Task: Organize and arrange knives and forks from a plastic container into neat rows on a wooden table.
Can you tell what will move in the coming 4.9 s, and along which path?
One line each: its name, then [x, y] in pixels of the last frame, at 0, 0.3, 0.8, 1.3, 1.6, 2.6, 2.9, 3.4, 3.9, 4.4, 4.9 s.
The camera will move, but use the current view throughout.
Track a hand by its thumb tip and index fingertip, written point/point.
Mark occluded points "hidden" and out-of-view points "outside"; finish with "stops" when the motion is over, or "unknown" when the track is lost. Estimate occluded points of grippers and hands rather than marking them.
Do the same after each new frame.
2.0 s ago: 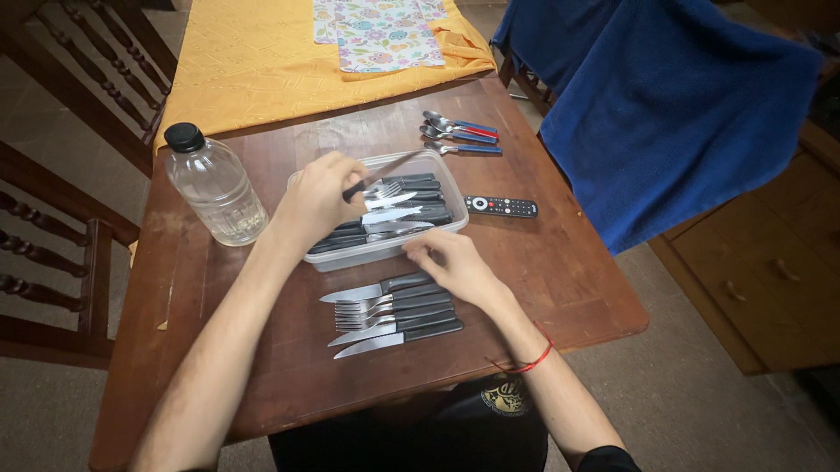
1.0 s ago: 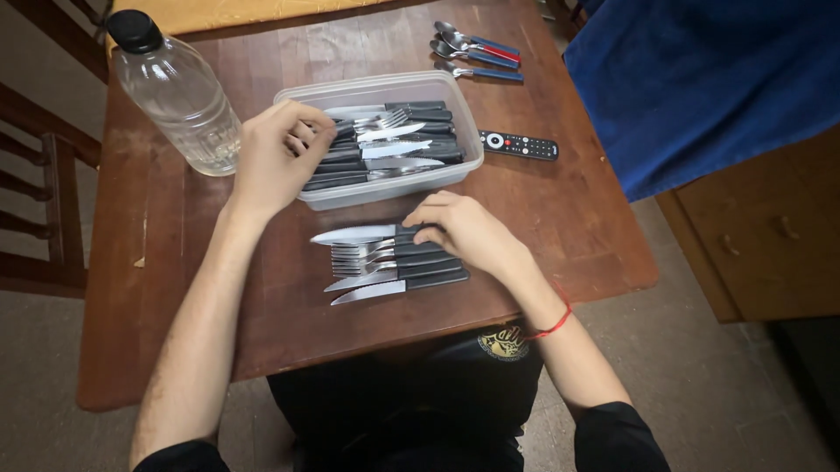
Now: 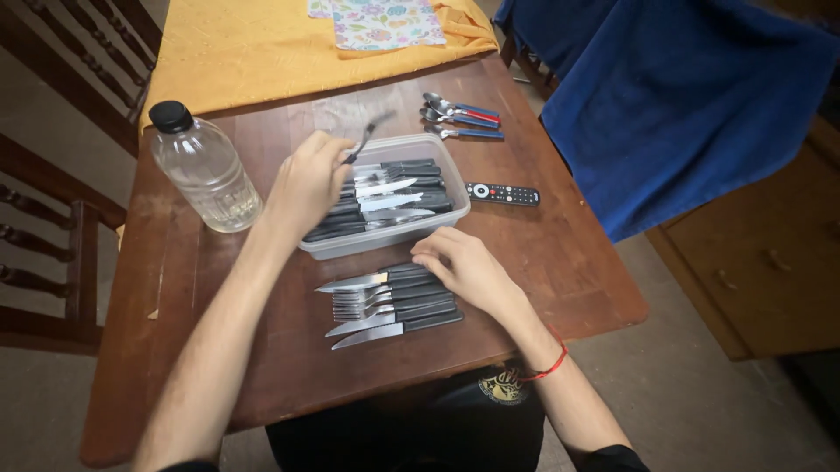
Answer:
black-handled fork: [354, 149] [391, 215] [392, 282] [392, 287] hidden hidden hidden hidden hidden hidden hidden
black-handled fork: hidden hidden hidden hidden [340, 187] [380, 173] [409, 231] [397, 290] [395, 289] hidden hidden
black-handled steak knife: hidden hidden hidden hidden hidden hidden hidden hidden hidden [351, 182] [413, 242]
left hand: [346, 170]/[353, 148] [408, 235]/[401, 217] [324, 199]/[322, 192] [327, 204]/[325, 199] [335, 191]/[339, 187] [381, 195]/[378, 174] [413, 248]/[400, 237] [328, 199]/[325, 193] [331, 202]/[332, 196] [343, 191]/[349, 179] [421, 259]/[422, 235]
right hand: [417, 258]/[414, 252] [406, 245]/[408, 219] [416, 284]/[410, 274] [406, 286]/[405, 282] [421, 278]/[418, 277] [423, 250]/[423, 236] [413, 250]/[419, 228] [415, 293]/[411, 285] [417, 300]/[421, 299] [424, 289]/[428, 290] [418, 259]/[421, 236]

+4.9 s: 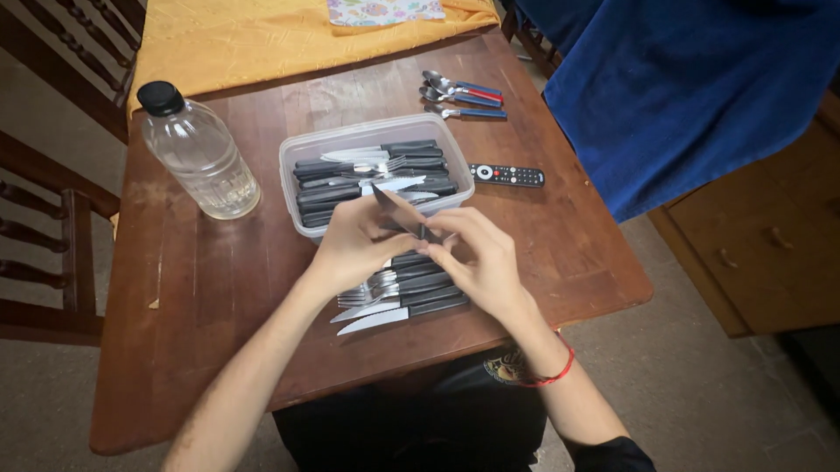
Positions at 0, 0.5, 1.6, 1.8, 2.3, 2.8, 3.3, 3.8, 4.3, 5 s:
black-handled steak knife: [417, 227] [399, 294] [397, 297] [397, 297] hidden hidden hidden hidden hidden hidden
black-handled steak knife: hidden hidden [369, 158] [394, 210] [402, 295] [399, 300] [402, 303] hidden hidden hidden
black-handled steak knife: hidden hidden hidden hidden hidden hidden hidden [351, 171] [403, 238] [389, 261]
left hand: [425, 244]/[426, 220] [337, 191]/[338, 182] [361, 181]/[364, 163] [411, 227]/[402, 208] [343, 186]/[337, 184] [343, 189]/[342, 186] [335, 176]/[340, 178] [341, 183]/[341, 178] [418, 256]/[412, 236] [322, 161]/[330, 162]
right hand: [422, 244]/[425, 221] [425, 297]/[424, 288] [432, 270]/[429, 266] [423, 246]/[426, 224] [434, 294]/[426, 287] [430, 306]/[431, 305] [440, 304]/[436, 297] [445, 287]/[436, 284] [421, 254]/[418, 234] [427, 264]/[420, 255]

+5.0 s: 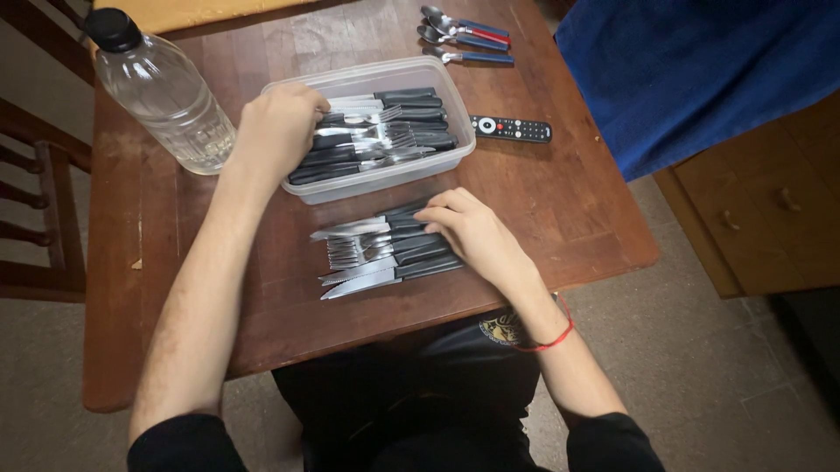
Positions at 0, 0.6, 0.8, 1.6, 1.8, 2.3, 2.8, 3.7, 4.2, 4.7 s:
black-handled fork: hidden [330, 115] [355, 91] [390, 237] [389, 239] hidden hidden hidden hidden hidden
black-handled fork: hidden hidden hidden hidden hidden hidden [338, 92] [392, 169] [389, 250] [388, 251]
left hand: [312, 112]/[322, 113] [316, 114]/[319, 111] [350, 118]/[347, 101] [306, 134]/[313, 136] [299, 131]/[308, 132] [276, 126]/[275, 121] [305, 142]/[294, 119] [350, 174]/[348, 184] [302, 151]/[313, 158] [292, 139]/[300, 146]
right hand: [426, 225]/[418, 216] [443, 219]/[437, 214] [439, 209]/[433, 199] [414, 238]/[413, 233] [410, 237]/[411, 237] [338, 132]/[335, 135] [333, 116]/[326, 75] [407, 178]/[409, 166] [408, 255]/[405, 235] [387, 139]/[387, 145]

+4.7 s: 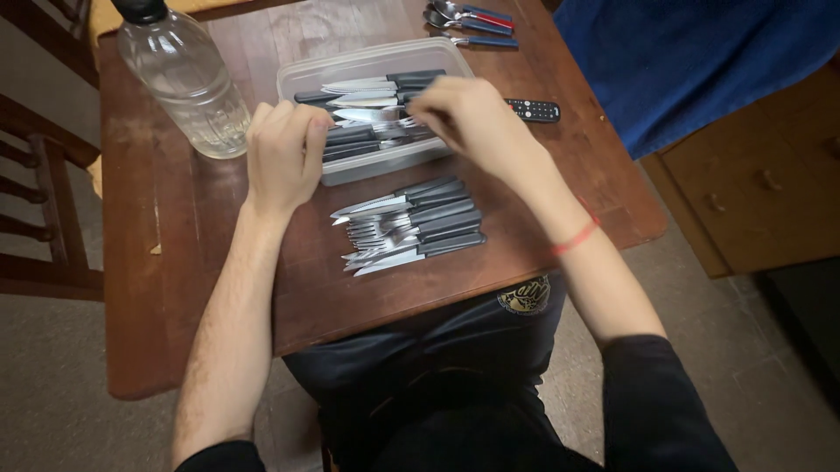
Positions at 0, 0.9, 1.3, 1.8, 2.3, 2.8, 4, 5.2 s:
black-handled steak knife: hidden [379, 79] [421, 117] [421, 199] [423, 267] [424, 269] [424, 269] hidden
black-handled fork: hidden hidden hidden hidden hidden hidden [447, 132] [424, 266]
left hand: [326, 118]/[329, 128] [343, 123]/[327, 112] [368, 145]/[357, 152] [352, 133]/[349, 128] [339, 116]/[333, 140] [331, 116]/[322, 134] [376, 142]/[354, 160] [341, 123]/[322, 155]
right hand: [417, 118]/[418, 123] [382, 105]/[380, 79] [436, 125]/[434, 107] [447, 197]/[451, 192] [451, 264]/[453, 260] [406, 153]/[402, 159] [457, 136]/[468, 117] [443, 169]/[445, 175]

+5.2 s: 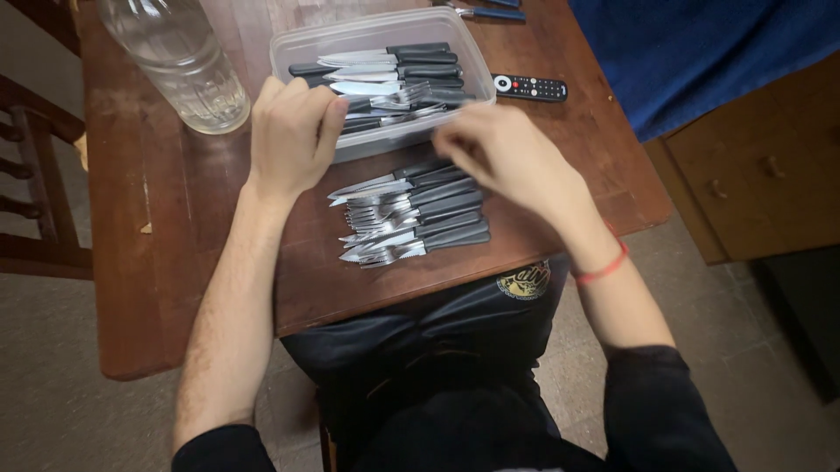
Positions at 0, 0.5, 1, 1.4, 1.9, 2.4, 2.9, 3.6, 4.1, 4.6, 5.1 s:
black-handled fork: hidden [343, 100] [417, 72] [439, 158] [427, 234] hidden hidden hidden hidden hidden hidden
black-handled fork: hidden hidden hidden hidden hidden hidden hidden [394, 38] [451, 101] [441, 190] [423, 221]
left hand: [339, 97]/[319, 130] [319, 91]/[309, 115] [368, 111]/[346, 131] [394, 155]/[357, 184] [366, 131]/[346, 154] [343, 105]/[317, 140] [329, 96]/[310, 133] [335, 94]/[326, 96] [392, 140]/[388, 146] [410, 182]/[390, 190] [371, 129]/[363, 144]
right hand: [446, 148]/[447, 153] [358, 107]/[352, 104] [410, 95]/[416, 64] [469, 162]/[463, 148] [450, 239]/[436, 225] [428, 134]/[427, 139] [390, 127]/[381, 126] [390, 62]/[416, 50] [440, 113]/[459, 87] [461, 196]/[460, 188] [454, 238]/[439, 213]

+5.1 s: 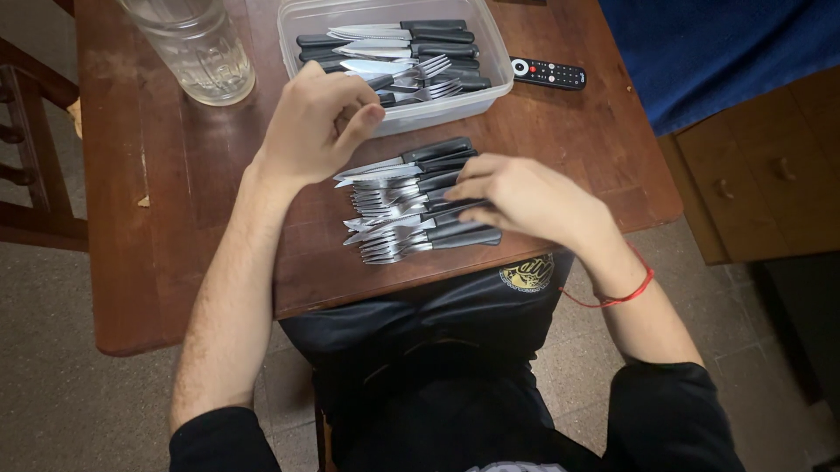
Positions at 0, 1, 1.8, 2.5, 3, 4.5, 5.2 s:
black-handled fork: hidden [420, 56] [436, 206] hidden hidden hidden hidden
black-handled fork: hidden hidden hidden hidden [369, 101] [424, 175] hidden
left hand: [382, 106]/[372, 123] [363, 94]/[360, 64] [389, 125]/[388, 121] [314, 71]/[326, 84] [313, 70]/[321, 85] [372, 100]/[373, 100] [339, 82]/[334, 95]
right hand: [460, 227]/[446, 200] [406, 65]/[417, 46] [464, 207]/[464, 198] [420, 93]/[414, 95] [400, 107]/[372, 98] [440, 177]/[445, 172] [357, 121]/[356, 116]

